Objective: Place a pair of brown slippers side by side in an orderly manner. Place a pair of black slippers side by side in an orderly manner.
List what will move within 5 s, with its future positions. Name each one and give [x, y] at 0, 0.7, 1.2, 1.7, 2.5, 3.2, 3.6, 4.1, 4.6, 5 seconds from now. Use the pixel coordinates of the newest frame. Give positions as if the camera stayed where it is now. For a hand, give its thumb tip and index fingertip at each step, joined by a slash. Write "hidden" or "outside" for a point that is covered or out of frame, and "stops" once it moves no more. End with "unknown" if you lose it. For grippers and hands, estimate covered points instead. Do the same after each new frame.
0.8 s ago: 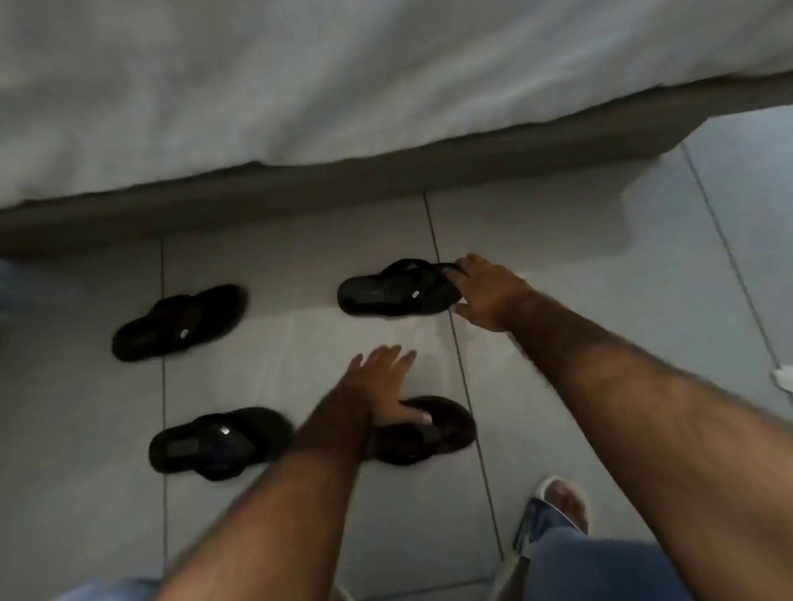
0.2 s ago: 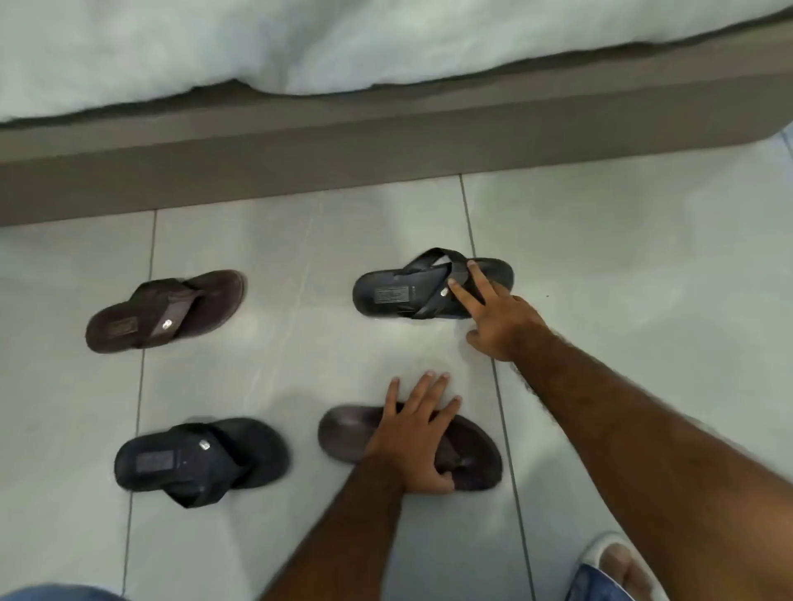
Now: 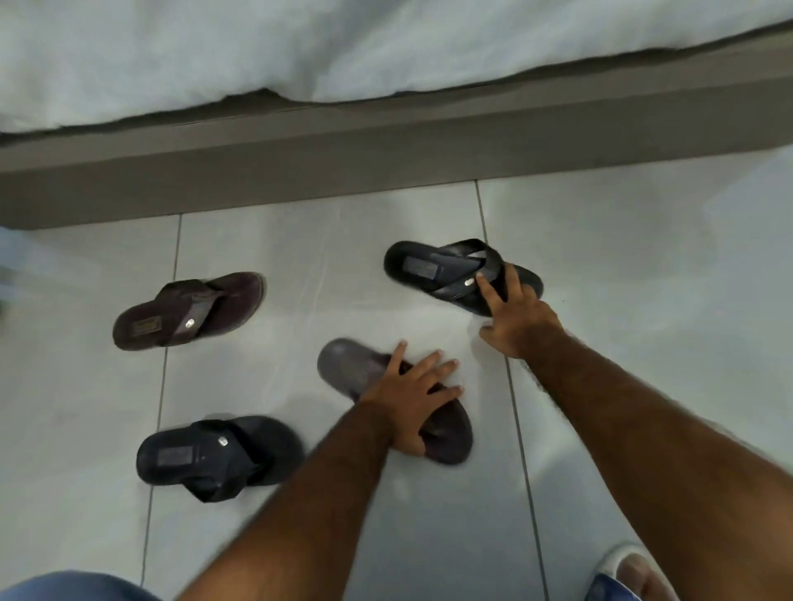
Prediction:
brown slipper: [395, 400] [341, 341] [341, 341] [370, 287] [348, 265] [347, 273] [350, 282] stops
brown slipper: [190, 311] [190, 311] [194, 308] [227, 299] [288, 267] [289, 280] [292, 285] stops
black slipper: [462, 276] [473, 266] [494, 254] stops
black slipper: [219, 456] [219, 456] [219, 456] [219, 456] [219, 456] [219, 456] [219, 456] [219, 456] [220, 470] [267, 455]
left hand: [423, 446]/[455, 384] [270, 305]/[224, 292] [260, 307]/[208, 296] [279, 317]/[245, 300] [291, 298]/[297, 259] [300, 313]/[300, 276] [301, 319]/[303, 282] [277, 312]/[274, 279] [288, 306]/[292, 283] [292, 305]/[289, 275]
right hand: [479, 327]/[480, 272] [482, 326]/[493, 271] [383, 368]/[355, 328] [379, 325]/[374, 284] [351, 328]/[346, 269] [349, 333]/[347, 276] [350, 343]/[349, 286] [310, 424]/[286, 397] [288, 498]/[253, 449] [373, 477]/[341, 429]

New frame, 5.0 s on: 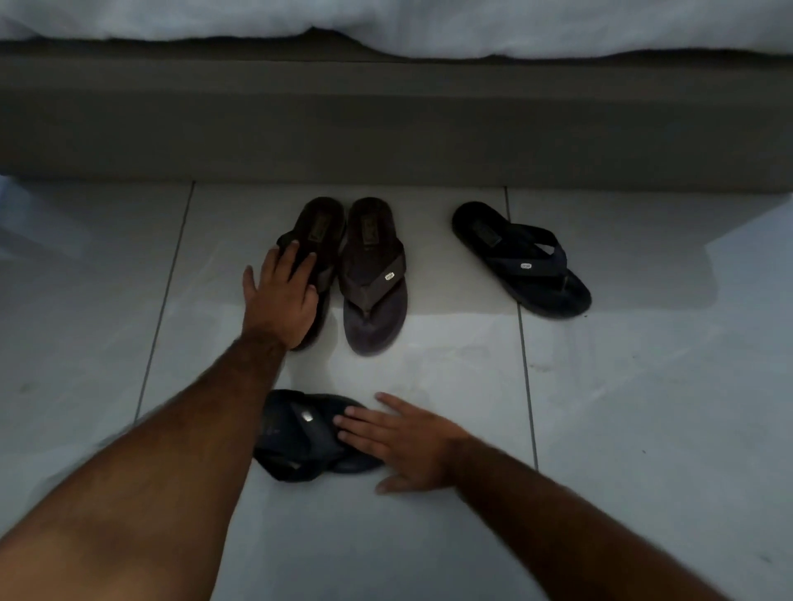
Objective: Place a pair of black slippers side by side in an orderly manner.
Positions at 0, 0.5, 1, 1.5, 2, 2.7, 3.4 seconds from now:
black slipper: [522, 260] [522, 260] [491, 239] [528, 284] [531, 279] [534, 254] [549, 283]
black slipper: [304, 434] [492, 401] [632, 353] [640, 277] [636, 246] [658, 245] [682, 276]
left hand: [309, 287]/[309, 256] [497, 284]/[493, 248] [489, 260]/[469, 234] [538, 296]/[514, 257] [534, 304]/[536, 267] [554, 302]/[553, 254] [572, 332]/[570, 281]
right hand: [379, 482]/[348, 426] [542, 487]/[522, 414] [626, 437]/[649, 388] [603, 323]/[614, 306] [581, 306]/[589, 287] [599, 311]/[619, 285] [615, 345]/[628, 318]

